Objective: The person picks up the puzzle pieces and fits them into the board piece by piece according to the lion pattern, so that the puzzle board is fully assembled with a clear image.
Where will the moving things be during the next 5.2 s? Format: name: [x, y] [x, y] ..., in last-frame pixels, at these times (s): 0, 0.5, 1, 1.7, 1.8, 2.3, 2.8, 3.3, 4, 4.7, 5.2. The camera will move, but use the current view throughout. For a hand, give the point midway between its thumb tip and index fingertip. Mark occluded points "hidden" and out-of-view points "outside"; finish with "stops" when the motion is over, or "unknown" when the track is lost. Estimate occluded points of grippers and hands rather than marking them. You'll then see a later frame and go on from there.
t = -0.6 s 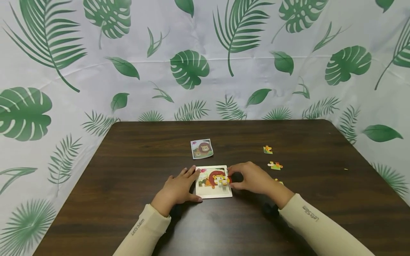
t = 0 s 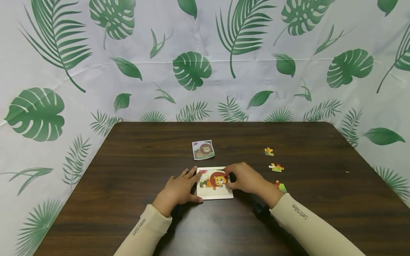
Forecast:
right hand: [227, 181] [226, 182] [223, 187] [225, 190] [225, 189] [227, 191] [226, 187] [246, 156] [271, 149] [270, 151] [262, 149]

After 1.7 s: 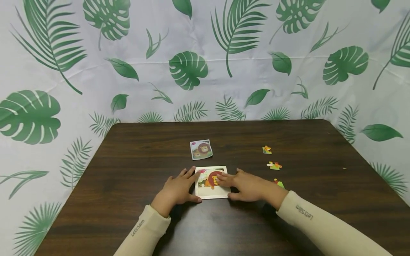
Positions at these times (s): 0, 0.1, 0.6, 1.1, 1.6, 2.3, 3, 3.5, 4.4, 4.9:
orange and green corner puzzle piece: [267, 149] [267, 149] [267, 149] [267, 149] [267, 149] [266, 149] [266, 151] [259, 150] [205, 188] [205, 188]
right hand: [223, 189] [223, 188] [226, 190] [224, 186] [244, 155] [269, 147] [267, 149] [260, 148] [206, 187] [205, 188]

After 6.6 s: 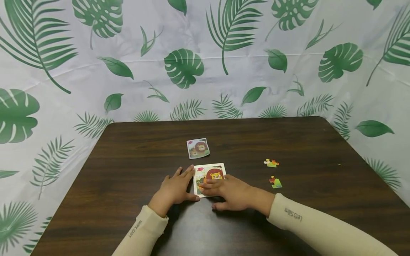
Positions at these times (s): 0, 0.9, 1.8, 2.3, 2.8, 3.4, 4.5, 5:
cream, orange and green edge puzzle piece: [272, 163] [272, 163] [271, 163] [267, 162] [264, 162] [236, 165] [212, 186] [210, 187]
right hand: [208, 199] [258, 157] [273, 162] unknown

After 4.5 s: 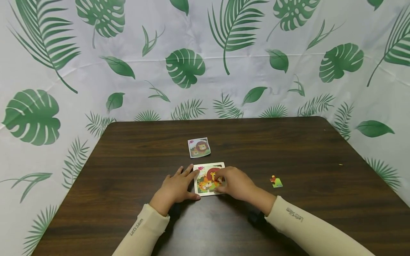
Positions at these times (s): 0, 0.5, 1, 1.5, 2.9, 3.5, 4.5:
right hand: [216, 186] [215, 187] [215, 188] [212, 195] [217, 185] [267, 175] [276, 183]

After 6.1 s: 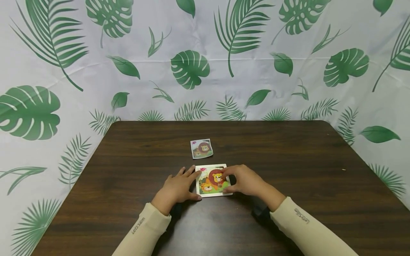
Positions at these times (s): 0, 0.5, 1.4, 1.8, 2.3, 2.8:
right hand: [224, 186] [223, 187] [227, 198] [227, 198] [228, 197] [225, 191]

